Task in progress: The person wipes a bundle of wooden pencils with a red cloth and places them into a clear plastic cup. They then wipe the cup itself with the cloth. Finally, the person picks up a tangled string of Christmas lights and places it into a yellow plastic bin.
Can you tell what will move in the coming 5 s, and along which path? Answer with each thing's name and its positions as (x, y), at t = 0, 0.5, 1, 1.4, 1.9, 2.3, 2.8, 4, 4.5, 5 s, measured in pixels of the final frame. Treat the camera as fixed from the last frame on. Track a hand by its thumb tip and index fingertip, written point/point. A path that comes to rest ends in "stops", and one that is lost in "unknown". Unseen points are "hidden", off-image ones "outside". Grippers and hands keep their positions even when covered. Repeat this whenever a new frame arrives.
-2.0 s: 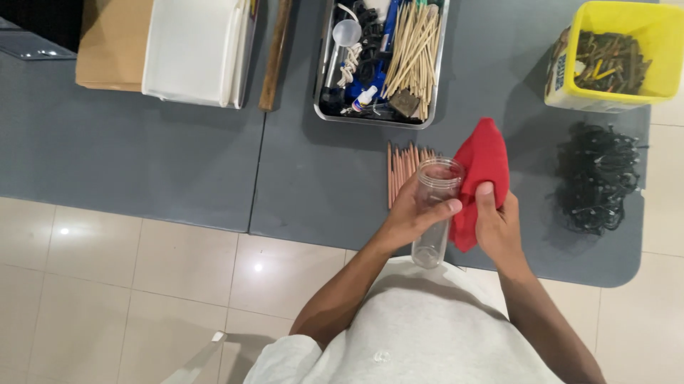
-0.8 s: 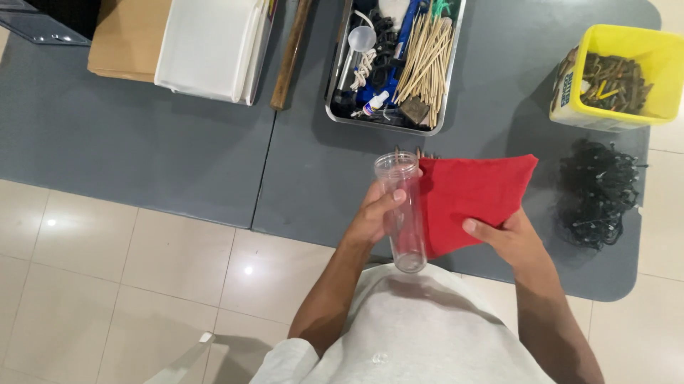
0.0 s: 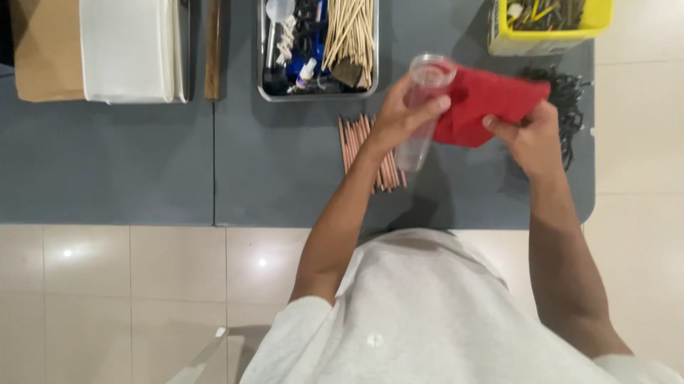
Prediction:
clear plastic cup: (422, 111) (391, 154) (278, 122) (275, 113) stops
red cloth: (483, 105) (436, 140) (437, 134) (450, 127) stops
bunch of wooden pencils: (393, 171) (393, 171) (393, 171) (393, 171) (351, 131) (356, 137) (372, 144) (395, 126) (401, 157) (382, 70)
left hand: (445, 103)/(444, 78) (410, 148)/(401, 130) (297, 119)/(269, 110) (302, 120)/(276, 108) (303, 154)/(279, 144) (316, 162)/(305, 152) (320, 168)/(314, 162) (349, 179)/(348, 176) (347, 175)/(346, 174) (308, 152)/(287, 143)
right hand: (485, 119)/(491, 96) (449, 155)/(452, 148) (426, 170)/(440, 118) (402, 148)/(415, 113) (383, 155)/(398, 141) (386, 158)/(400, 153) (395, 167)/(407, 155) (392, 133)/(403, 142) (384, 162)/(399, 166) (363, 77)/(375, 92)

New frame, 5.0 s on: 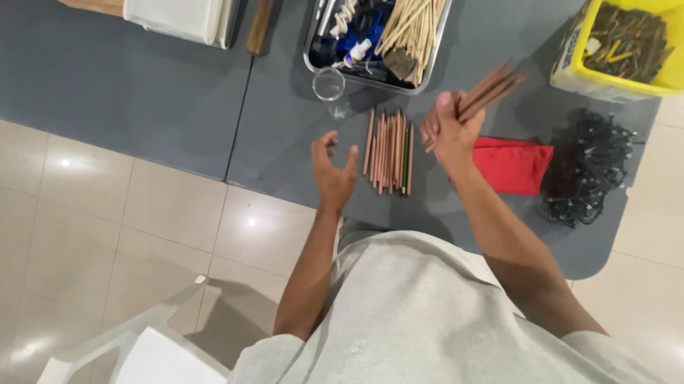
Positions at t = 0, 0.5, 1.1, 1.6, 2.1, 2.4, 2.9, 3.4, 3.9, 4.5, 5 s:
clear plastic cup: (332, 92) (331, 79) (312, 82) (305, 71) (294, 67) stops
bunch of wooden pencils: (478, 98) outside (311, 40) (306, 64) stops
bunch of wooden pencils: (402, 154) (402, 154) (402, 154) (402, 154) (400, 142) (405, 144) (409, 144) (411, 146) (461, 122) (457, 137) (391, 135)
left hand: (354, 149)/(335, 133) (353, 95)/(327, 51) (351, 102)/(328, 50) (352, 107)/(330, 53) (353, 106)/(332, 56) (334, 128)/(306, 87) (328, 145)/(316, 121) (330, 150)/(328, 136) (329, 149)/(329, 139) (340, 149)/(342, 137) (371, 118)/(400, 130)
right hand: (443, 93)/(449, 111) (338, 8)/(351, 35) (323, 56)/(333, 69) (334, 66)/(345, 78) (394, 149)/(427, 144) (396, 160)/(422, 150) (405, 164)/(424, 163) (412, 162)/(421, 163) (438, 138)/(439, 138) (428, 124)/(431, 127) (351, 130)/(362, 130)

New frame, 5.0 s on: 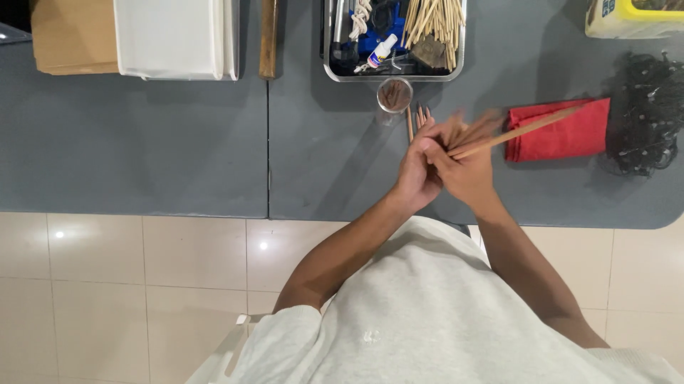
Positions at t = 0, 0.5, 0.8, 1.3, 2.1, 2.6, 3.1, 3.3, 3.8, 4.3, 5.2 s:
bunch of wooden pencils: (465, 137) (449, 135) (427, 140) (429, 151) (323, 88) (393, 83) hidden hidden hidden hidden hidden
bunch of wooden pencils: (420, 119) (420, 119) (420, 119) (420, 119) (420, 119) (420, 119) (430, 140) (431, 142) (441, 147) (548, 167) (543, 167)
left hand: (428, 122)/(458, 126) (421, 129)/(443, 127) (458, 146)/(460, 131) (454, 152)/(442, 148) (348, 66)/(349, 75) (418, 73)/(397, 90) (420, 86)/(406, 73) (405, 86)/(392, 74) (392, 104)/(387, 101) (466, 178)/(455, 159) (443, 165)/(427, 172)
right hand: (426, 142)/(435, 139) (418, 144)/(434, 140) (418, 166)/(411, 139) (450, 141)/(428, 147) (496, 118)/(467, 131) (446, 140)/(437, 145) (416, 165)/(437, 148) (428, 166)/(441, 154) (435, 168)/(444, 165) (463, 162)/(460, 158) (467, 161)/(450, 163)

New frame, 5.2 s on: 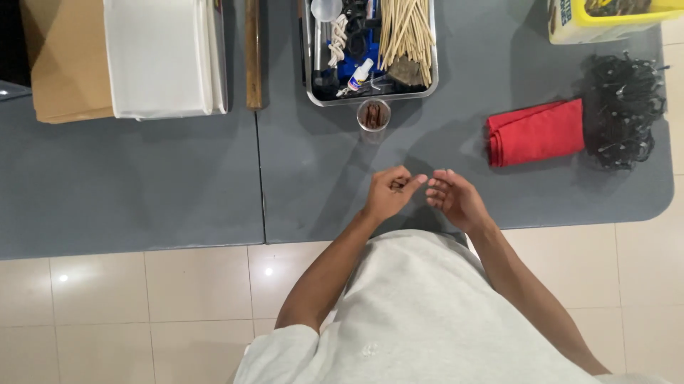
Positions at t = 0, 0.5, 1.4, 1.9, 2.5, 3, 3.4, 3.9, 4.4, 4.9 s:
clear plastic cup: (373, 121) (373, 121) (366, 127) (363, 129) (363, 133) (280, 100) (245, 45) stops
bunch of wooden pencils: (399, 185) (413, 181) (402, 109) (367, 112) hidden hidden hidden hidden hidden hidden
yellow plastic bin of crayons: (611, 14) (611, 14) (611, 14) (611, 14) (611, 14) (611, 14) (611, 14) (611, 14) (611, 14) (589, 17)
left hand: (424, 177)/(411, 185) (408, 184)/(399, 187) (383, 135)/(354, 98) (375, 137)/(357, 102) (378, 145)/(358, 113) (296, 100)/(261, 82) (260, 42)/(225, 27) (264, 38)/(218, 18) (370, 128)/(344, 113) (436, 187)/(426, 179)
right hand: (451, 171)/(435, 175) (429, 176)/(425, 168) (405, 103)/(402, 95) (358, 124)/(367, 105) (365, 142)/(355, 113) (421, 172)/(420, 161) (482, 208)/(482, 202) (514, 207)/(515, 199) (610, 72)/(610, 66) (536, 47)/(549, 23)

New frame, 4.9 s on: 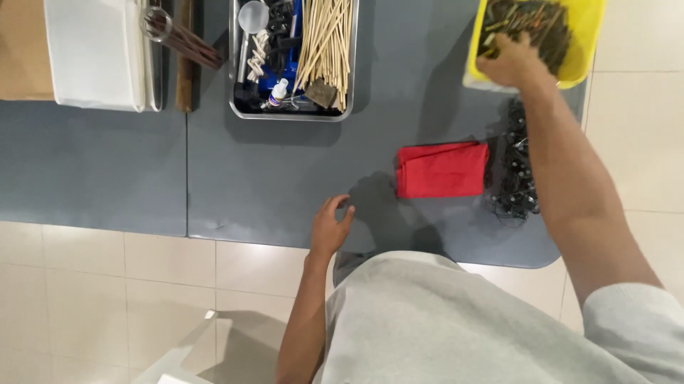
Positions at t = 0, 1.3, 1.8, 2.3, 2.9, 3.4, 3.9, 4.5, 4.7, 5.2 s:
yellow plastic bin of crayons: (532, 34) (348, 168) (338, 195) (343, 193) (322, 226) stops
tangled dark string lights: (516, 162) (479, 151) (500, 147) (475, 152) (420, 196) (422, 204) (417, 213) (396, 200) (364, 203) (321, 191)
left hand: (354, 208)/(349, 198) (342, 220)/(327, 209) (323, 231)/(317, 227) (340, 226)/(326, 208) (356, 224)/(338, 198) (380, 240)/(374, 226) (380, 243)/(375, 237) (398, 246)/(372, 194) (384, 232)/(364, 193) (337, 213)/(321, 187)
right hand: (478, 63)/(498, 36) (479, 200)/(498, 153) (489, 178)/(534, 148) (481, 165)/(471, 150) (451, 233)/(406, 213) (455, 247)/(409, 223) (451, 252)/(409, 222) (413, 241)/(416, 191) (380, 253)/(391, 190) (358, 256)/(359, 206)

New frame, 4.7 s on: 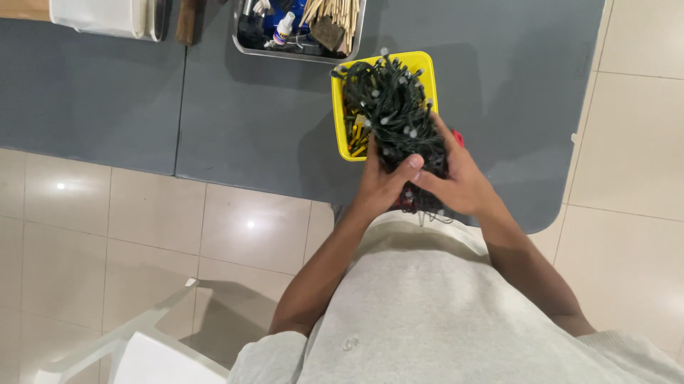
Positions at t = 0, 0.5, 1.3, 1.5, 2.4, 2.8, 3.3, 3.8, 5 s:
yellow plastic bin of crayons: (385, 106) (385, 106) (385, 106) (385, 106) (385, 106) (428, 57) (405, 84) (403, 86) (420, 100)
tangled dark string lights: (398, 126) (350, 117) (411, 4) (412, 2) outside (412, 13) stops
small shiny metal clip: hidden hidden hidden hidden hidden hidden hidden (448, 102) (403, 80)
left hand: (415, 158)/(394, 122) (366, 138)/(349, 115) outside outside (428, 12)/outside (388, 108)/(364, 72) (376, 120)/(361, 78) (376, 112)/(369, 72) (412, 96)/(405, 71)
right hand: (414, 171)/(427, 113) (389, 174)/(395, 125) (448, 171)/(454, 159) (452, 166)/(458, 152) (464, 164)/(486, 150) (492, 123)/(493, 122) (409, 135)/(419, 91) (435, 101)/(439, 98) (414, 128)/(428, 80)

